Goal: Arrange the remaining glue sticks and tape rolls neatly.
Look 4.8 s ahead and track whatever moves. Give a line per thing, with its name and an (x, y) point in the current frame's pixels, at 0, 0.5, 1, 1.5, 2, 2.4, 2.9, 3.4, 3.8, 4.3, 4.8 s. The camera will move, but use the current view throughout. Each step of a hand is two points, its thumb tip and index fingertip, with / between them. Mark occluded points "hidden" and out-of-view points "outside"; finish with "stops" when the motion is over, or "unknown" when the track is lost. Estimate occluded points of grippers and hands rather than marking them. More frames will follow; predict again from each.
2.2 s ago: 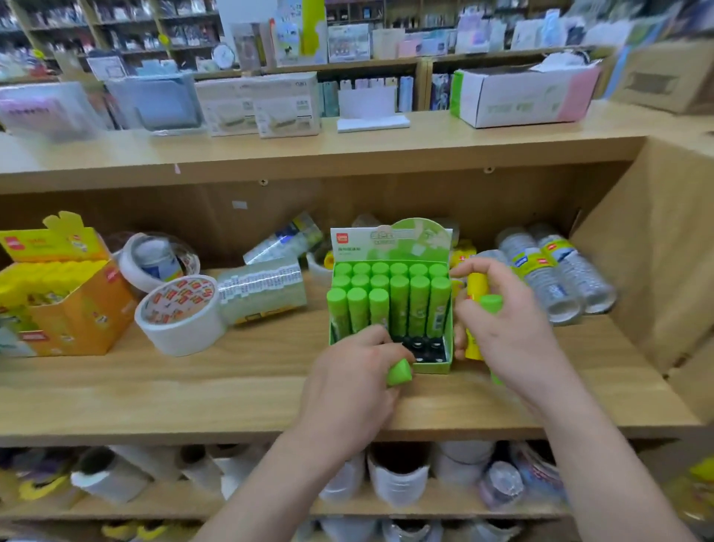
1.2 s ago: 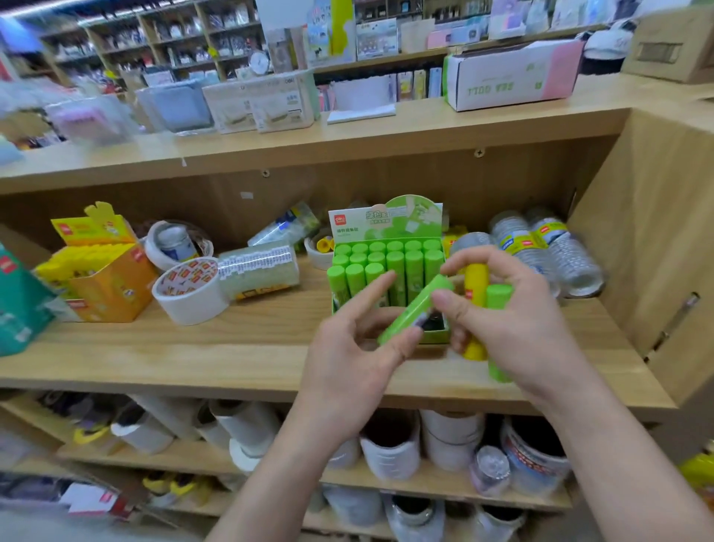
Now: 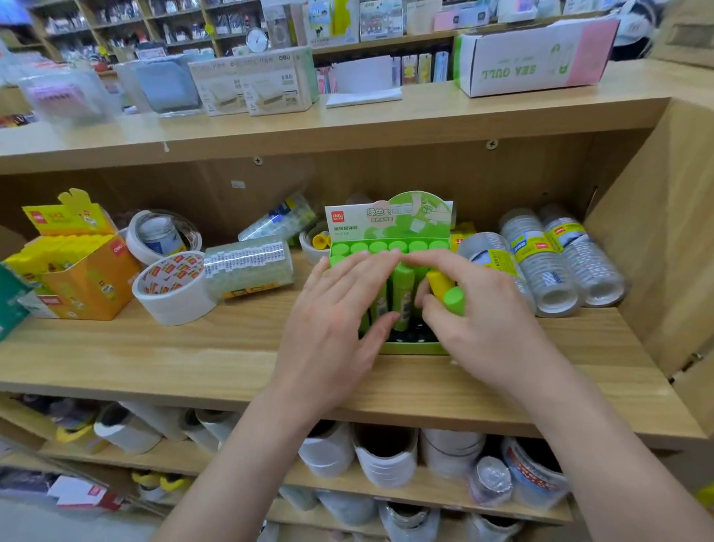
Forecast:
green glue stick: (454, 302) (453, 313) (486, 347) (377, 385) (139, 236) (102, 250) (96, 249) (106, 257) (115, 264) (85, 260) (109, 256)
yellow glue stick: (440, 285) (436, 298) (478, 295) (260, 320) outside (4, 265) stops
left hand: (392, 310)/(392, 249) (378, 294)/(386, 261) (422, 301)/(427, 270) (224, 334)/(264, 316) (1, 312)/outside (23, 301)/(19, 247) (10, 292)/(20, 246) (7, 307)/(35, 257) (8, 304)/(29, 253) outside (42, 292)/(39, 260)
right hand: (421, 295)/(394, 259) (421, 315)/(382, 258) (460, 261)/(451, 229) (288, 263)/(277, 287) (22, 241)/(12, 220) (11, 261)/(18, 244) (3, 261)/(15, 251) (19, 253)/(9, 251) (45, 228)/(1, 225) (44, 214)/(15, 204) (31, 234)/(60, 218)

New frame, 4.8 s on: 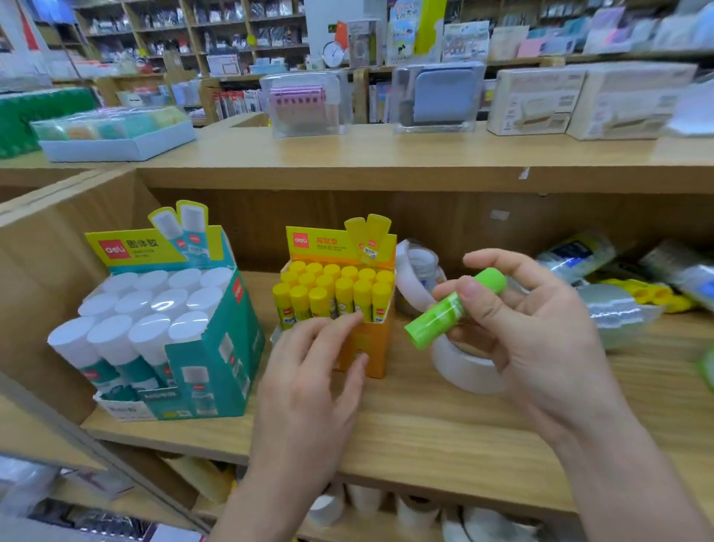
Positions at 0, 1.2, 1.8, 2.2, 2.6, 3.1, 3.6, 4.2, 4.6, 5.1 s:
green glue stick: (454, 307) outside outside outside stops
green glue stick display box: (707, 367) (707, 367) outside (665, 347) (673, 347) stops
left hand: (367, 349)/(360, 306) outside outside (683, 399)/outside outside outside outside outside outside outside
right hand: (463, 289)/(460, 263) outside outside outside outside outside outside outside outside outside

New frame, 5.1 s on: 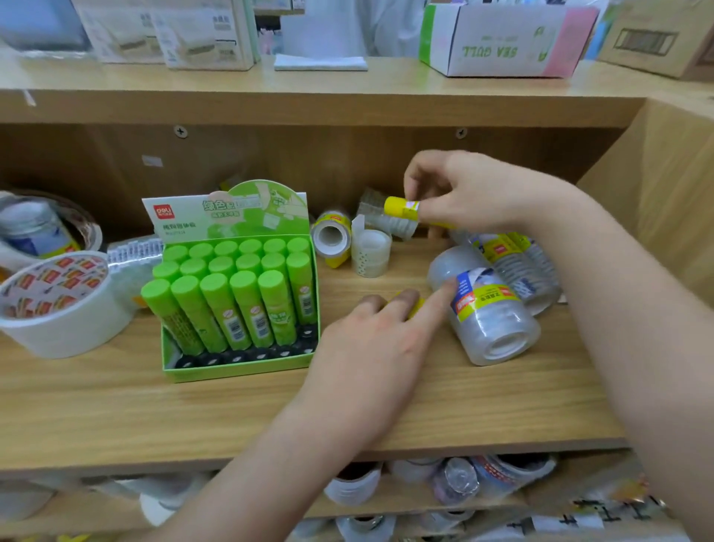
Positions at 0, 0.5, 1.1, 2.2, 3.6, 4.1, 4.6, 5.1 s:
yellow glue stick: (416, 306) (383, 342) (268, 373) (25, 370) outside outside stops
yellow glue stick: (415, 211) (405, 258) (284, 335) (188, 347) outside outside outside outside
yellow glue stick: hidden (442, 290) (364, 341) (288, 385) outside outside outside outside
left hand: (404, 344)/(441, 284) (379, 362)/(371, 326) (312, 358)/(298, 297) (99, 333)/(108, 299) outside outside outside outside
right hand: (409, 210)/(407, 203) (414, 274)/(390, 216) (303, 319)/(315, 302) (225, 385)/(227, 335) outside outside outside outside

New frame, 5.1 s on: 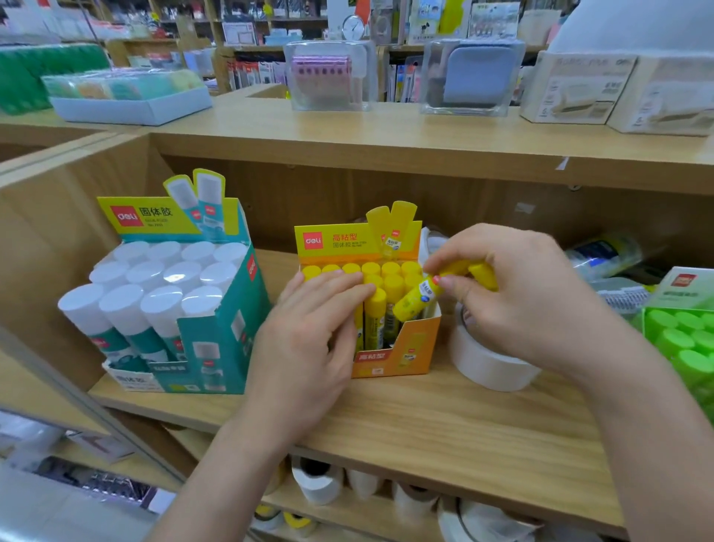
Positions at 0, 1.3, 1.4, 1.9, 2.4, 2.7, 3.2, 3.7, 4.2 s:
orange and yellow glue stick display box: (368, 300) (367, 298) (366, 298) (367, 298) (367, 298) (367, 298) (367, 298) (367, 298) (338, 283)
yellow glue stick: (426, 292) (402, 313) (402, 309) (405, 303) (405, 303) (405, 303) (405, 303) hidden hidden
yellow glue stick: (484, 276) (448, 287) (453, 289) (495, 309) (460, 271) (435, 285) (415, 296) (407, 301) (388, 286)
left hand: (352, 310)/(372, 281) (394, 302)/(393, 292) (394, 309)/(395, 292) (505, 349)/(497, 312) (406, 307)/(404, 276) (383, 315)/(394, 281) (370, 309)/(387, 280) (413, 345)/(412, 272) (383, 334)/(382, 276)
right hand: (434, 278)/(419, 269) (419, 293)/(386, 297) (431, 296)/(391, 303) (498, 240)/(498, 216) (475, 251)/(494, 232) (438, 270)/(439, 238) (416, 288)/(417, 282) (441, 309)/(408, 298) (497, 330)/(468, 277)

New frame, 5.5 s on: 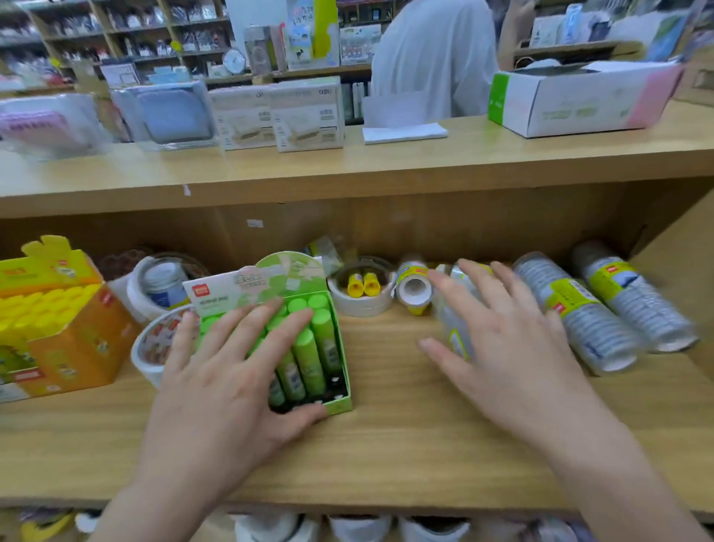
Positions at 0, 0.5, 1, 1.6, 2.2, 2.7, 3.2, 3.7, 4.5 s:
green glue stick display box: (273, 341) (252, 348) stops
large stack of clear tape rolls: (460, 315) (545, 315) (569, 346) stops
small tape stack with yellow label: (414, 285) (416, 311) (418, 336) (414, 314) stops
small tape stack with yellow label: hidden (492, 285) (459, 291) (487, 309) (469, 299) stops
small clear tape roll: hidden (462, 297) (475, 320) (494, 353) (488, 348) stops
yellow glue stick: hidden hidden hidden hidden (470, 276) (522, 277) (577, 280) (473, 342) (361, 354)
yellow glue stick: hidden hidden (450, 297) (450, 297) (450, 297) (457, 286) (464, 275) (360, 346) (215, 446)
yellow glue stick: hidden hidden (431, 271) (431, 271) (444, 270) (449, 268) (484, 279) (403, 333) (311, 369)
left hand: (322, 415)/(300, 325) (444, 314)/(447, 254) (421, 406)/(420, 367) (518, 379)/(484, 309) (448, 277)/(423, 277) (440, 266)/(437, 259) (479, 294)/(486, 268) (402, 338)/(382, 305) (249, 436)/(259, 371)
right hand: (416, 332)/(424, 268) (522, 336)/(499, 284) (447, 322)/(437, 289) (499, 350)/(460, 296) (481, 282)/(483, 266) (516, 290)/(528, 270) (557, 301)/(573, 288) (409, 363)/(398, 340) (317, 360)/(313, 333)

